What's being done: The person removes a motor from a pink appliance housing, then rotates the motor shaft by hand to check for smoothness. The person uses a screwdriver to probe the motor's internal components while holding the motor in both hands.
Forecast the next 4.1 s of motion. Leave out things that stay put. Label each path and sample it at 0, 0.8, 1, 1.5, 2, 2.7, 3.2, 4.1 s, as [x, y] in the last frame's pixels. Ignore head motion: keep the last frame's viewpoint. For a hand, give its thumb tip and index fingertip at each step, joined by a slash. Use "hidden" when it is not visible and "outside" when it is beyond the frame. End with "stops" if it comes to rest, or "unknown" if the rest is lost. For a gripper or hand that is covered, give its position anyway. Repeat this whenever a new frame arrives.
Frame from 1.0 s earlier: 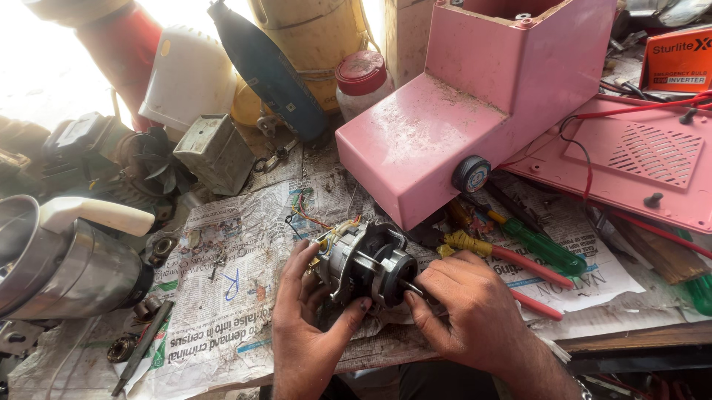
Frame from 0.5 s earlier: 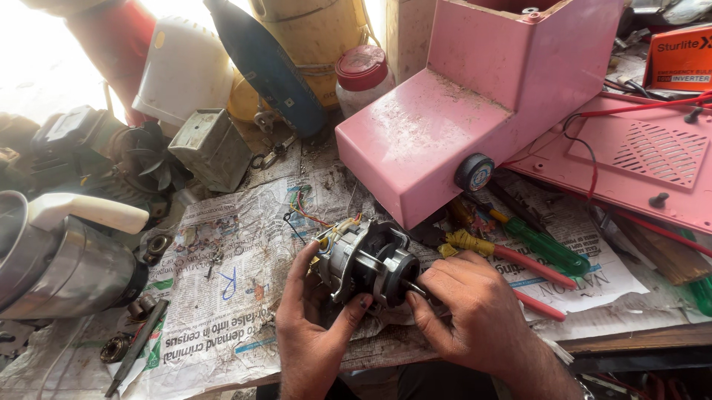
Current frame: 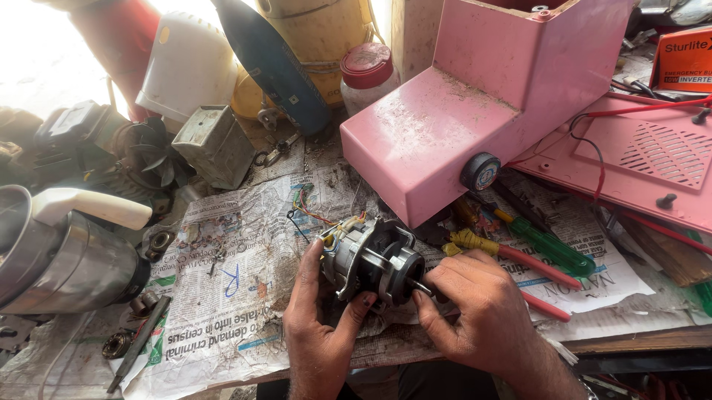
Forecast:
small electric motor with wires: [372, 261] [358, 263] [328, 261] [288, 253] [296, 266] stops
green-handled screwdriver with yellow collar: [520, 226] [520, 226] [520, 226] [520, 226] [515, 224] [546, 320] [322, 348] [345, 336]
left hand: [370, 293]/[318, 240] [350, 291]/[332, 285] [319, 288]/[301, 279] [276, 277]/[256, 273] [290, 291]/[266, 279] [290, 296]/[266, 289] [283, 298]/[263, 293] [292, 297]/[271, 292]
right hand: [419, 297]/[428, 289] [406, 297]/[410, 290] [374, 302]/[380, 288] [323, 299]/[333, 283] [490, 244]/[504, 218] [532, 354]/[533, 311] outside/[322, 363] [356, 395]/[346, 343]

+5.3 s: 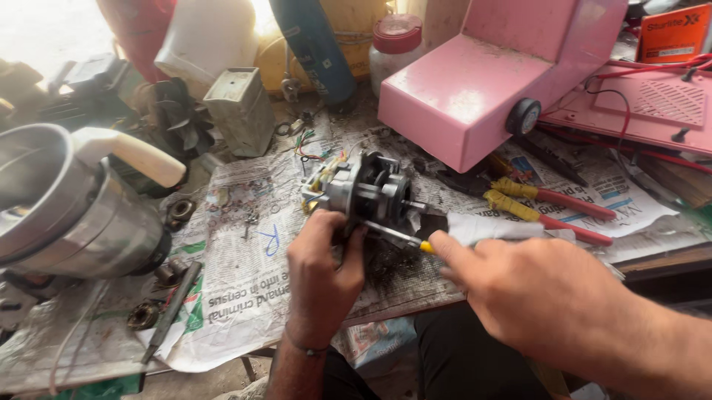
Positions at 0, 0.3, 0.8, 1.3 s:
small electric motor with wires: [366, 192] [365, 187] [386, 187] [379, 185]
green-handled screwdriver with yellow collar: [431, 248] [451, 232] [462, 214] [445, 212]
left hand: [361, 226]/[351, 225] [372, 232]/[346, 212] [383, 240]/[391, 146] [376, 225]/[381, 140]
right hand: [461, 283]/[447, 244] [457, 247]/[450, 224] [461, 217]/[447, 208] [454, 227]/[443, 209]

